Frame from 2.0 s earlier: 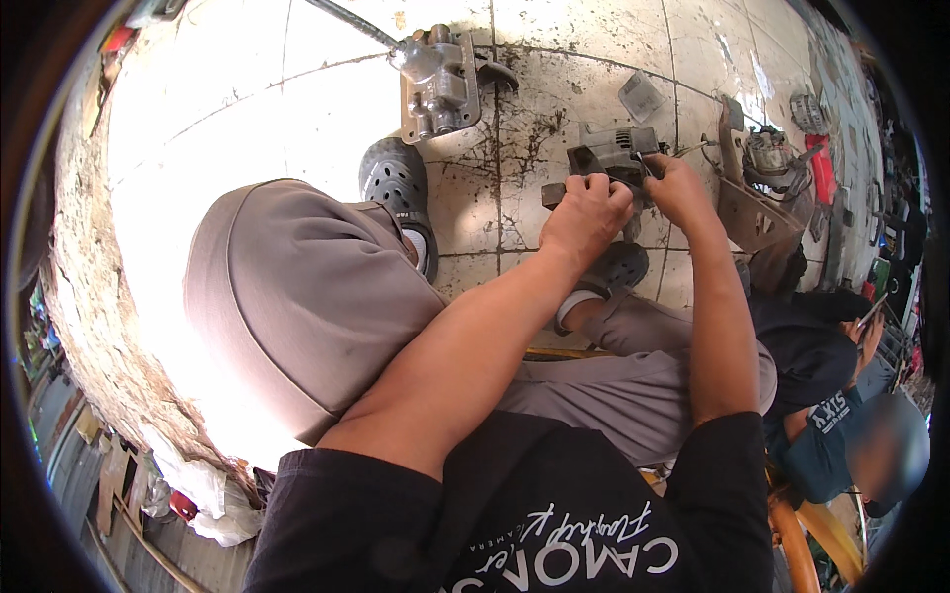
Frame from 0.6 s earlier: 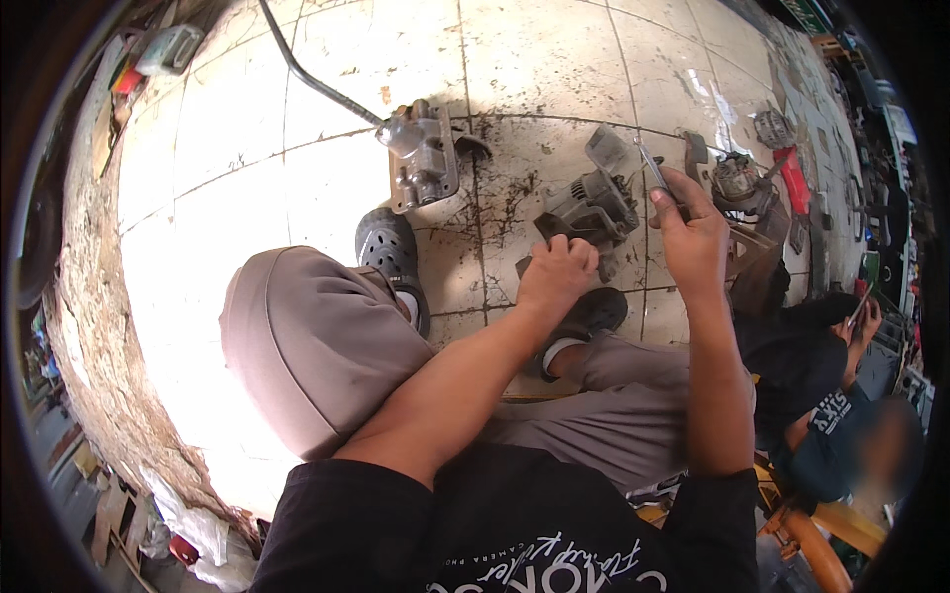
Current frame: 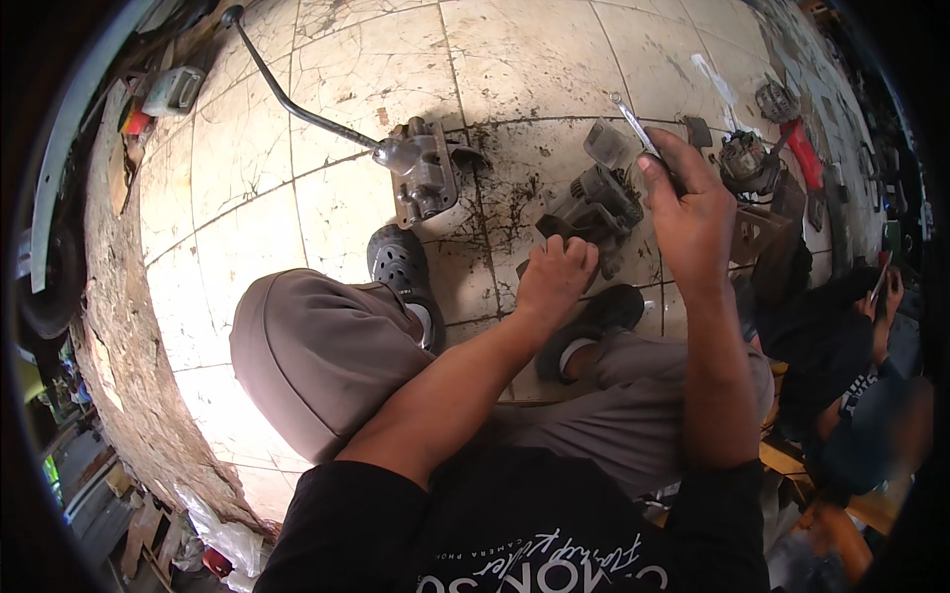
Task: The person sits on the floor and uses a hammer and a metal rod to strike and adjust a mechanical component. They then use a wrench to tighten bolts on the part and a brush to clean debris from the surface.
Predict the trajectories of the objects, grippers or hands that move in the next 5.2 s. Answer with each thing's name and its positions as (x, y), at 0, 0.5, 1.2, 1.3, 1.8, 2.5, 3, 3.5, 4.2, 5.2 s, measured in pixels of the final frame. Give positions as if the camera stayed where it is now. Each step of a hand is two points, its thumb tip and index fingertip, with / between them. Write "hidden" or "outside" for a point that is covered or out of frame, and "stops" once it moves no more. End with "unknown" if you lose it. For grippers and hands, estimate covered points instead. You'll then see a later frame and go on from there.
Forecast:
small silver wrench: (640, 130) (646, 122) (656, 131) (656, 130) (648, 130) (631, 135) (650, 170) (621, 170) (603, 164) (626, 200)
gray finned alternator with wires: (603, 196) (602, 193) (601, 197) (600, 195) (600, 195) (601, 194) (601, 194) (582, 190) stops
left hand: (570, 273)/(583, 248) (569, 273)/(583, 248) (568, 273)/(584, 247) (568, 273)/(584, 247) (569, 274)/(583, 248) (570, 273)/(583, 249) (566, 266)/(579, 243) (583, 266)/(592, 248) (595, 279)/(601, 260) (599, 275)/(603, 264)
right hand: (651, 161)/(651, 137) (663, 146)/(639, 136) (670, 149)/(644, 135) (671, 149)/(645, 133) (660, 157)/(643, 124) (647, 167)/(639, 132) (648, 168)/(640, 158) (610, 174)/(614, 173) (601, 172)/(612, 164) (627, 195)/(626, 196)

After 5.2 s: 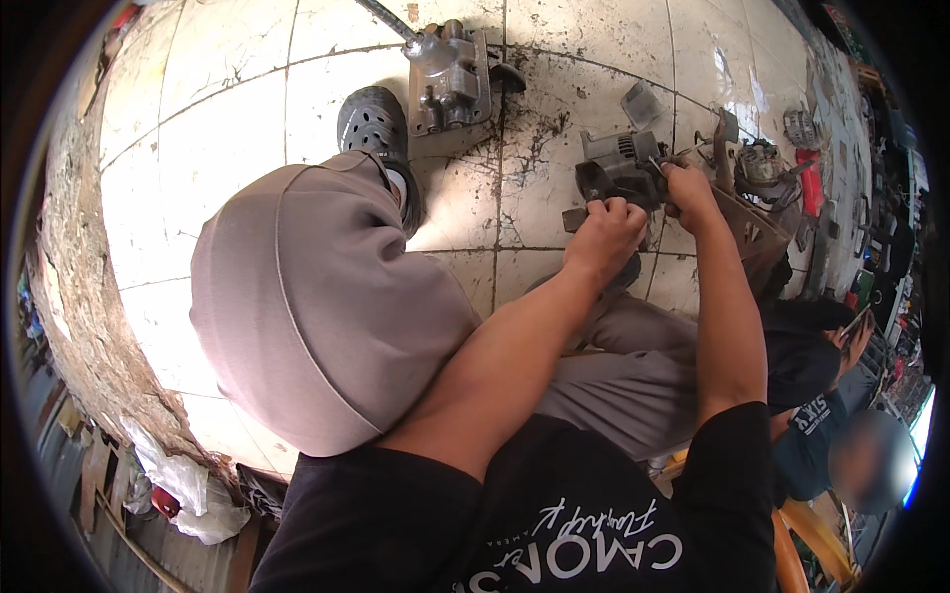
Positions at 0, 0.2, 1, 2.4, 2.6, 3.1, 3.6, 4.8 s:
small silver wrench: (658, 168) (653, 171) (648, 177) (672, 191) (655, 202) (645, 200) (646, 195) (647, 206)
gray finned alternator with wires: (623, 150) (622, 151) (625, 152) (641, 152) stops
left hand: (618, 233)/(624, 223) (618, 234)/(624, 224) (622, 235)/(625, 225) (562, 178)/(585, 167) (549, 176)/(581, 163) (553, 176)/(587, 164) (553, 179)/(588, 166) (562, 183)/(588, 170)
right hand: (662, 163)/(657, 164) (658, 167)/(654, 166) (649, 182)/(648, 168) (675, 201)/(668, 199) (661, 206)/(654, 213) (652, 202)/(645, 204) stops

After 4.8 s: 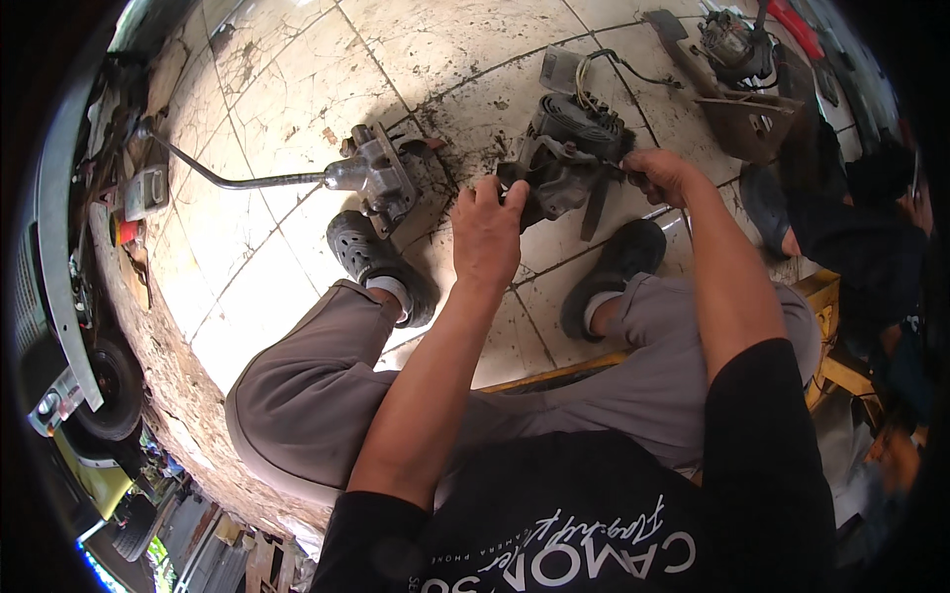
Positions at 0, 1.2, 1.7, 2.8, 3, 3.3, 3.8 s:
small silver wrench: (625, 170) (641, 154) (621, 172) (635, 169) (629, 161) (624, 154) (589, 147)
dark cast metal bracket: (548, 179) (553, 175) (553, 172) (564, 169) (553, 175) (536, 178) (519, 175)
gray finned alternator with wires: (579, 125) (576, 123) (578, 125) (592, 129) (582, 128) (558, 122) (542, 111)
left hand: (505, 214)/(521, 187) (509, 215)/(528, 183) (517, 205)/(529, 185) (540, 204)/(550, 183) (516, 209)/(527, 187) (497, 220)/(509, 193) (475, 222)/(486, 184)
right hand: (623, 163)/(625, 168) (649, 142)/(644, 144) (637, 166)/(636, 169) (638, 171)/(635, 160) (638, 158)/(635, 152) (632, 150)/(629, 147) (597, 157)/(597, 144)

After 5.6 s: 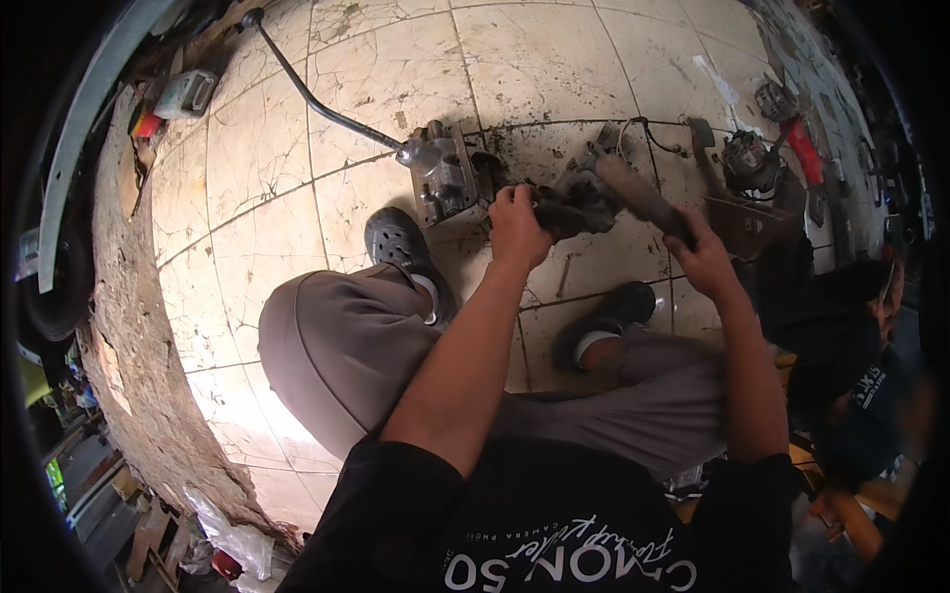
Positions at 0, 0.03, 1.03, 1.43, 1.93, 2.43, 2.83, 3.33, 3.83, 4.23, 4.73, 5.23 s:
dark cast metal bracket: (572, 208) (569, 207) (540, 193) (544, 191) (547, 192) (558, 191) (558, 192) (560, 194) (546, 192) (541, 188) (535, 186) (541, 193)
wooden-handled wire brush: (643, 199) (641, 205) (625, 214) (591, 190) (602, 196) (623, 214) (615, 209) (623, 206) (608, 190) (610, 191) (598, 190) (622, 205)
left hand: (549, 230)/(530, 192) (545, 228)/(526, 191) (500, 190)/(486, 152) (515, 191)/(502, 150) (518, 185)/(499, 146) (521, 184)/(509, 145) (523, 185)/(509, 145) (525, 186)/(507, 145) (519, 189)/(501, 148) stops
right hand: (666, 238)/(675, 210) (667, 245)/(673, 216) (626, 243)/(632, 213) (599, 231)/(605, 198) (601, 239)/(611, 212) (619, 252)/(632, 229) (617, 246)/(628, 223) (631, 238)/(641, 213) (606, 232)/(619, 200) (599, 239)/(610, 208) (587, 231)/(597, 200) (607, 239)/(615, 211)

